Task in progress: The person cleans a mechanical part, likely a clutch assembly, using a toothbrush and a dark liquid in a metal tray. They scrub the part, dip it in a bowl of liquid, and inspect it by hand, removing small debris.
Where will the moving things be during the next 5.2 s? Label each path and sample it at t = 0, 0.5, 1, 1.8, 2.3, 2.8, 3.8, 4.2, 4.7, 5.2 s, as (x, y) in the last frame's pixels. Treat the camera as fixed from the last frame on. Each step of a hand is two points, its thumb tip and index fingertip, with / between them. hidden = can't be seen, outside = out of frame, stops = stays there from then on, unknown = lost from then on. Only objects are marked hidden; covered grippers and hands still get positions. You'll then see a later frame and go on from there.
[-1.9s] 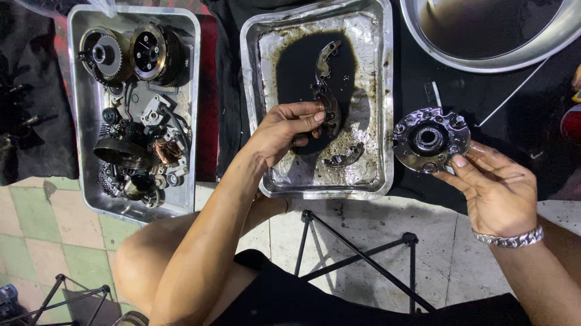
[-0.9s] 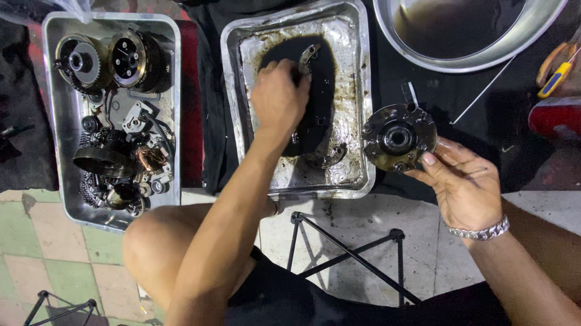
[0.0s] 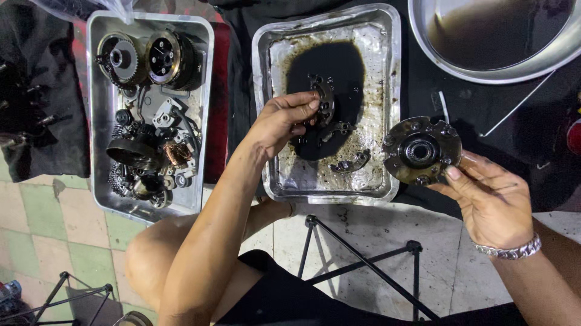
round metal clutch plate: (421, 150) (419, 150) (418, 151) (414, 148) (411, 155) (392, 158) (391, 155) (395, 133) (423, 84) (403, 87)
left hand: (316, 106)/(321, 99) (319, 112)/(319, 113) (315, 111)/(309, 106) (386, 170)/(391, 153) (404, 172)/(417, 156) (371, 134)/(378, 118) (369, 144)/(376, 132) (291, 67)/(287, 40) (264, 65)/(260, 52) (264, 67)/(259, 55)
right hand: (455, 172)/(451, 154) (451, 171)/(448, 153) (450, 170)/(448, 153) (442, 166)/(441, 149) (415, 173)/(414, 156) (417, 170)/(413, 154) (413, 164)/(410, 150) (424, 141)/(422, 130) (448, 93)/(449, 88) (421, 102)/(426, 91)

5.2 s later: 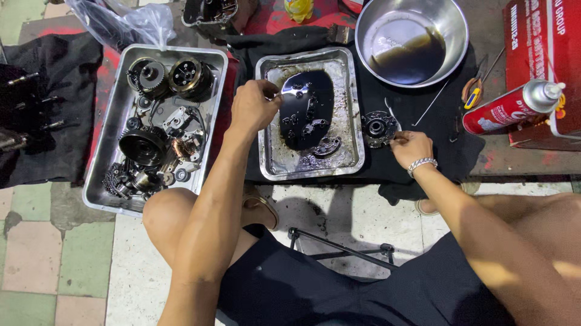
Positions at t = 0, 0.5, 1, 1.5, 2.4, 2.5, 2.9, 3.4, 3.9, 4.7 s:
white toothbrush: (394, 120) (394, 120) (418, 121) (394, 131) (311, 147) (312, 146) (312, 146) (317, 147) stops
bunch of small metal washers and clips: (289, 121) (287, 125) (286, 129) (285, 131) (288, 123) (291, 123) (292, 124) (285, 126) (293, 138) (300, 125)
left hand: (280, 98)/(276, 91) (284, 123)/(285, 119) (276, 120)/(278, 119) (284, 134)/(282, 128) (291, 129)/(292, 122) (291, 130)/(289, 124) (291, 128)/(289, 122) (284, 131)/(284, 128) (294, 144)/(289, 136) (298, 134)/(301, 123)
right hand: (392, 142)/(396, 135) (368, 131)/(369, 122) (417, 139)/(427, 122) (395, 147)/(405, 141) (335, 171)/(340, 164) (336, 170)/(340, 163) (334, 171)/(339, 164) (338, 170)/(341, 162) (338, 172)/(343, 165) (334, 175)/(339, 169)

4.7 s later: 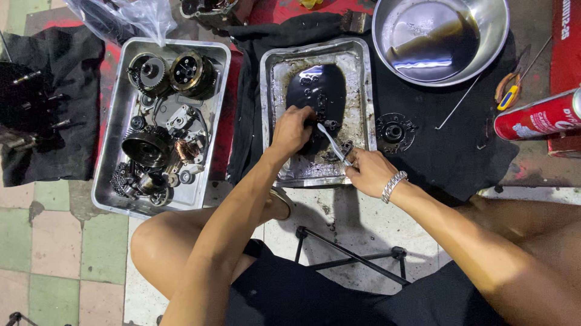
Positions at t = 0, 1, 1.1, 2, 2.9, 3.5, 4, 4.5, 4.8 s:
white toothbrush: (333, 144) (334, 145) (334, 146) (337, 153) (327, 150) (341, 155) (345, 155) (348, 151) (350, 151)
bunch of small metal washers and clips: (311, 118) (310, 115) (298, 110) (365, 76) (459, 57) (452, 82) (450, 89) (448, 70) (450, 83)
left hand: (309, 128)/(312, 116) (308, 122)/(312, 114) (301, 113)/(302, 103) (365, 88)/(368, 77) (438, 64)/(466, 53) (436, 80)/(453, 82) (436, 93)/(459, 87) (429, 72)/(451, 66) (431, 88)/(454, 83)
right hand: (347, 169)/(352, 163) (347, 171)/(353, 163) (346, 171)/(351, 163) (355, 179)/(359, 174) (346, 150)/(340, 147) (380, 162)/(377, 145) (383, 158)/(380, 143) stops

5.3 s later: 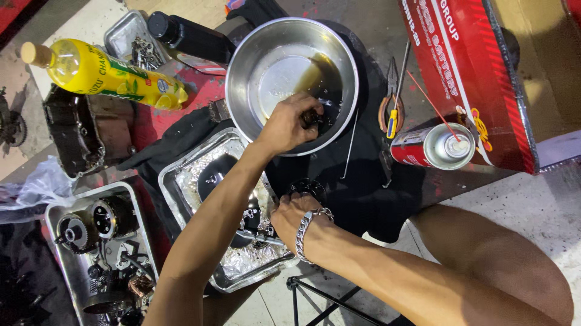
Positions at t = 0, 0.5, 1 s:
bunch of small metal washers and clips: (310, 119) (302, 111) (305, 101)
left hand: (313, 132)/(318, 113) (299, 121)/(301, 104) (304, 113)/(311, 94)

